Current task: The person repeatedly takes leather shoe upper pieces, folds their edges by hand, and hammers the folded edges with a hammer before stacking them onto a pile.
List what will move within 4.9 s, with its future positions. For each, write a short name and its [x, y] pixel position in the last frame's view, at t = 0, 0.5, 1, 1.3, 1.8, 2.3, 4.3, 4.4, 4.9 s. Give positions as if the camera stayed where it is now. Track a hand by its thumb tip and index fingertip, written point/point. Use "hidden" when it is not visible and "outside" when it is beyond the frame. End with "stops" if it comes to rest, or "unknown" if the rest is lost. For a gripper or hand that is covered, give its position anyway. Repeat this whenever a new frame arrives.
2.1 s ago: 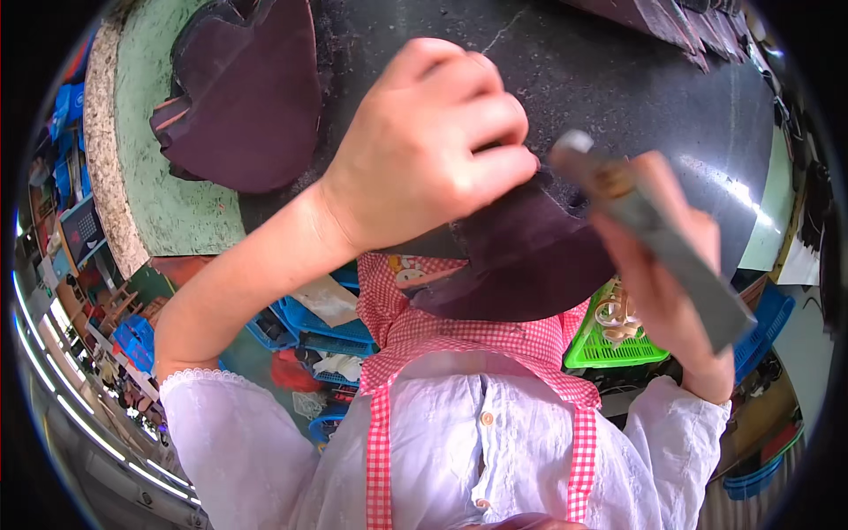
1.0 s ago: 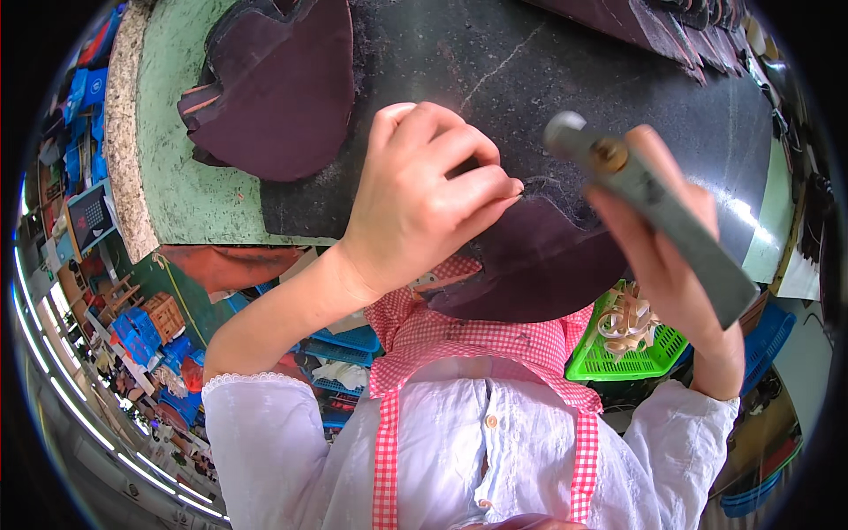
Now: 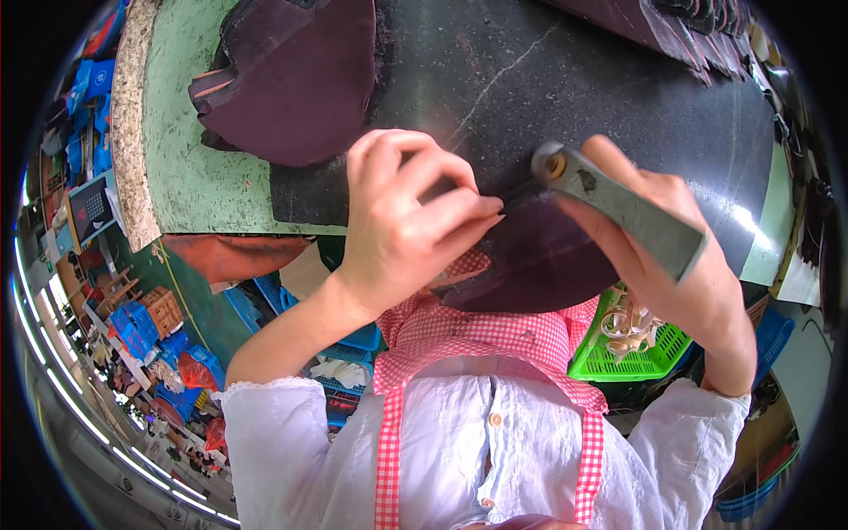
hammer with steel head and wooden handle: [610, 201] [599, 215] [673, 239] [652, 245] [637, 219] [641, 207] [725, 77] [724, 78] [679, 283]
maroon leather shoe upper: [527, 254] [526, 253] [515, 246] [505, 248] [505, 251] [515, 250] [304, 50] stops
maroon leather shoe upper: hidden hidden hidden hidden hidden hidden outside [626, 25] [545, 239]
left hand: [471, 220]/[483, 203] [480, 214]/[483, 195] [540, 170]/[542, 154] [524, 172]/[546, 159] [521, 170]/[536, 151] [515, 187]/[531, 174] unknown
right hand: [576, 213]/[583, 182] [574, 217]/[596, 184] [629, 238]/[650, 219] [609, 254]/[628, 235] [596, 224]/[606, 204] [601, 200]/[611, 187] [703, 17]/outside [702, 17]/outside [644, 286]/[659, 248]

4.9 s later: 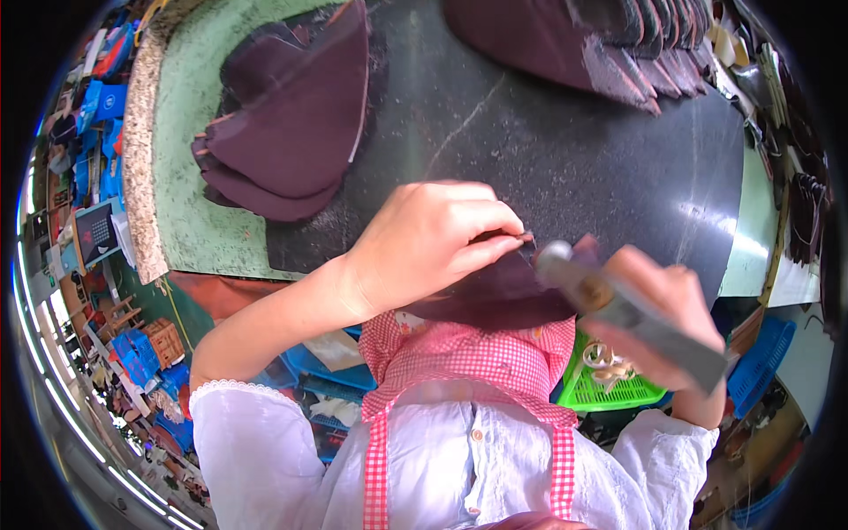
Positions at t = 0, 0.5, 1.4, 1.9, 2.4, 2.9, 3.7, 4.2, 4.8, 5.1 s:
hammer with steel head and wooden handle: [623, 313] [583, 318] [567, 292] [577, 260] [542, 300] [544, 296] [639, 273] [613, 252] [594, 250] [575, 267]
maroon leather shoe upper: [496, 284] [492, 302] [491, 304] [496, 299] [492, 303] [493, 308] [488, 293] [488, 295] [492, 295] [497, 301]
left hand: [512, 245]/[521, 231] [500, 231]/[511, 222] [475, 240]/[486, 227] [459, 259]/[474, 242] [447, 266]/[459, 253] [444, 283]/[453, 273] [497, 223]/[516, 216] [495, 223]/[504, 215] [485, 228]/[492, 213] [492, 250]/[498, 234]
right hand: [587, 319]/[600, 283] [547, 321]/[564, 299] [547, 277]/[558, 262] [540, 276]/[550, 255] [525, 286]/[530, 265] [512, 297]/[517, 276] [585, 271]/[594, 257] [566, 258]/[580, 242] [555, 258]/[559, 244] [548, 260]/[559, 243]

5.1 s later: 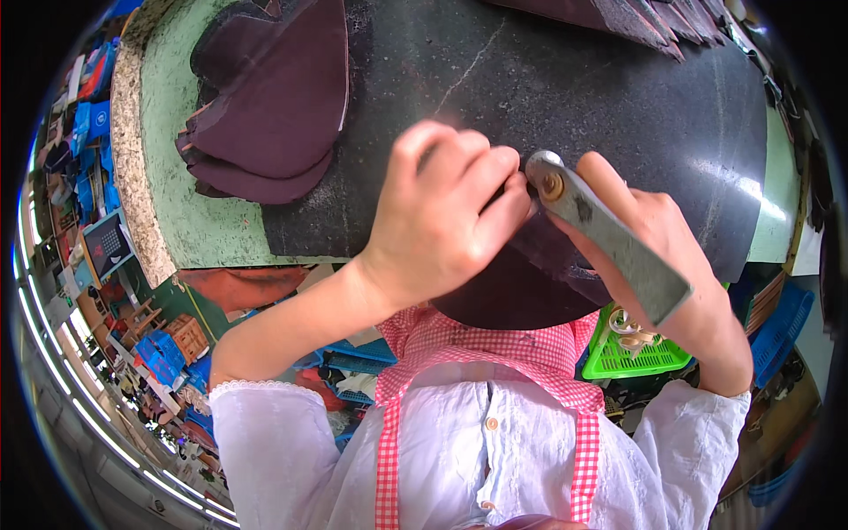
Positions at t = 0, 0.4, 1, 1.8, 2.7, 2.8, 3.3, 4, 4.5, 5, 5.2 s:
hammer with steel head and wooden handle: [599, 225] [621, 186] [718, 54] [740, 60] [645, 260] [663, 243] [633, 232] [632, 213] [619, 232] [577, 224] [573, 226]
maroon leather shoe upper: [514, 265] [525, 250] [276, 91] stops
maroon leather shoe upper: hidden outside outside [536, 256] [498, 253] [495, 252] [492, 259] [493, 262] [497, 266] [496, 266] [490, 268]
left hand: [504, 211]/[509, 192] [504, 221]/[522, 149] unknown
right hand: [568, 218]/[579, 199] [585, 204]/[582, 178] outside [708, 20]/[684, 15] [603, 262]/[615, 246] [609, 247]/[618, 235] [580, 242]/[590, 224] [582, 226]/[584, 211] [560, 238]/[570, 219] [534, 236]/[538, 219] [528, 254]/[537, 231]

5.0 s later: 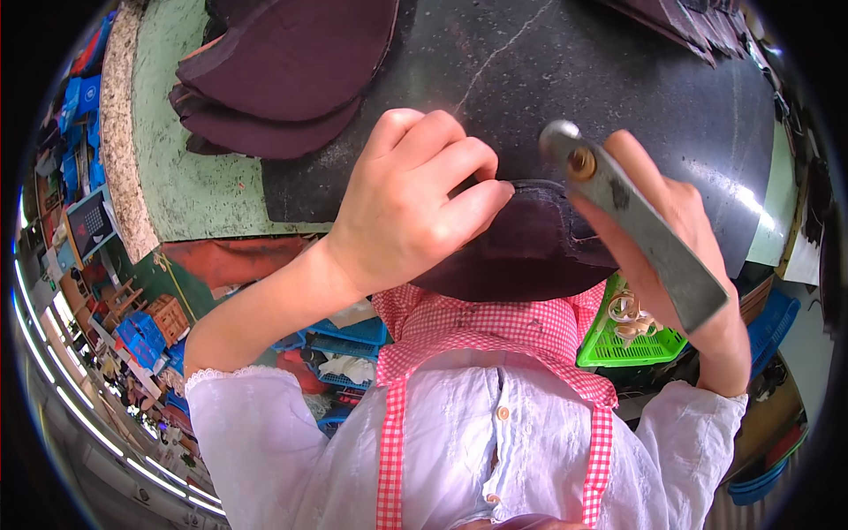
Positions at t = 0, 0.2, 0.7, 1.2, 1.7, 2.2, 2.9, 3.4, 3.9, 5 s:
hammer with steel head and wooden handle: [623, 207] [615, 209] [565, 254] [672, 215] [661, 241] [648, 247] [677, 214] [646, 204] [637, 222] [771, 149]
maroon leather shoe upper: [514, 246] [508, 248] [494, 257] [530, 253] [552, 303] [525, 243] [522, 240] [523, 243] [527, 244] [330, 25]
left hand: [484, 200]/[499, 187] [468, 202]/[485, 187] [462, 207]/[469, 190] [504, 242]/[514, 220] [530, 286]/[540, 277] [539, 172]/[535, 163] [519, 185]/[531, 172] [516, 184]/[525, 168] [509, 195]/[521, 177] [244, 14]/outside
right hand: [578, 215]/[584, 198] [566, 233]/[579, 210] [546, 241]/[559, 212] [584, 259]/[614, 210] [605, 268]/[596, 231] [602, 256]/[627, 231] [642, 217]/[651, 201] [599, 221]/[617, 207] [592, 227]/[608, 214] [751, 80]/[737, 62]

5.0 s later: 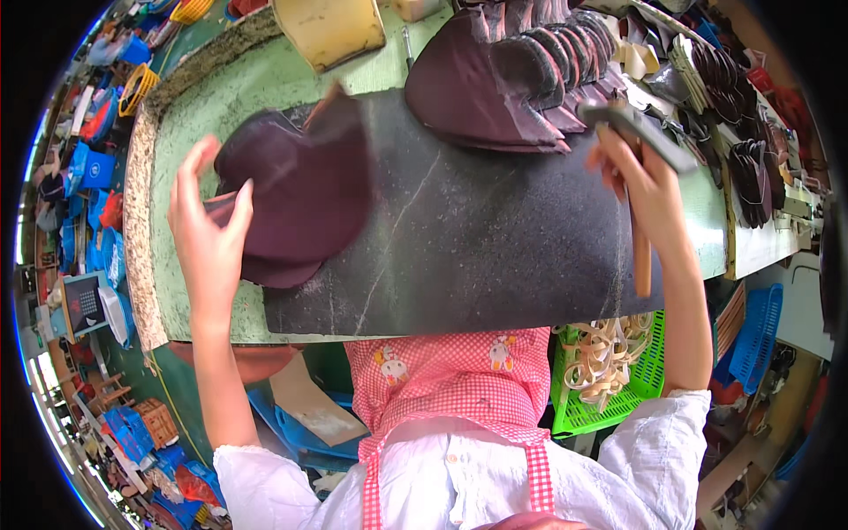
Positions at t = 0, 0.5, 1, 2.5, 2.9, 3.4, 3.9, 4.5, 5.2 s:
hammer with steel head and wooden handle: [639, 183] [606, 152] [598, 152] [532, 338] [526, 303] [511, 315] [518, 293] [491, 324] [521, 281]
maroon leather shoe upper: [480, 90] [480, 90] [502, 116] [459, 334] [456, 339] [454, 341] [459, 342] [452, 351] [456, 334]
stack of maroon leather shoe uppers: [527, 69] [527, 69] [551, 66] [538, 142] stops
left hand: [246, 187]/[217, 142] [536, 96]/[546, 32] [526, 86]/[544, 57] [453, 283]/[458, 268] [443, 291]/[451, 279] [431, 293]/[437, 278] [420, 307]/[429, 287] [419, 319]/[422, 305] [421, 327]/[425, 307]
right hand: [602, 138]/[592, 127] [588, 113]/[581, 83] [550, 109]/[571, 97] [504, 351]/[515, 326] [507, 300]/[513, 278] [490, 311]/[496, 292] [487, 310]/[494, 292] [473, 322]/[478, 300] [487, 309]/[495, 276]

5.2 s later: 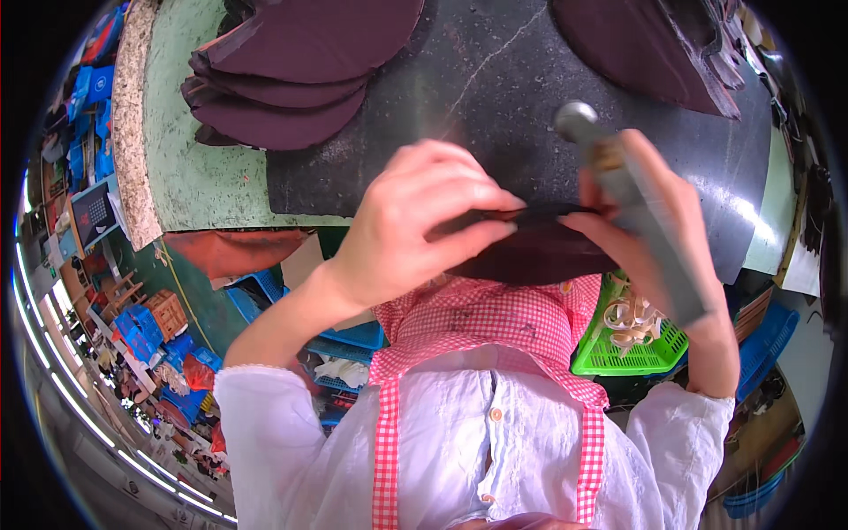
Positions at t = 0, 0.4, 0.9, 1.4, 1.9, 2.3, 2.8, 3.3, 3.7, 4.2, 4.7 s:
hammer with steel head and wooden handle: [631, 199] [650, 233] [663, 177] [634, 194] [639, 166] [611, 164] [736, 94] outside outside [632, 284] [616, 275]
maroon leather shoe upper: [527, 244] [518, 232] [522, 241] [513, 243] [520, 240] [529, 243] [524, 207] [325, 35] stops
maroon leather shoe upper: [639, 50] [639, 50] [639, 50] [639, 50] [639, 50] [639, 50] [639, 50] [605, 19] [635, 103] [531, 237] [508, 244]
left hand: [485, 225]/[499, 199] [536, 139]/[550, 127] [526, 154]/[553, 145] [510, 151]/[523, 135] [502, 161]/[519, 140] [516, 189]/[518, 163] [478, 178]/[495, 134] [657, 32]/outside [682, 102]/[673, 61] [555, 189]/[575, 168] [543, 181]/[558, 170]
right hand: [576, 221]/[601, 182] [615, 238]/[637, 217] [625, 183]/[629, 154] [600, 190]/[607, 170] [597, 168]/[602, 152] [578, 172]/[589, 148] [697, 54]/[697, 35] outside outside [617, 283]/[633, 251] [592, 285]/[602, 246]

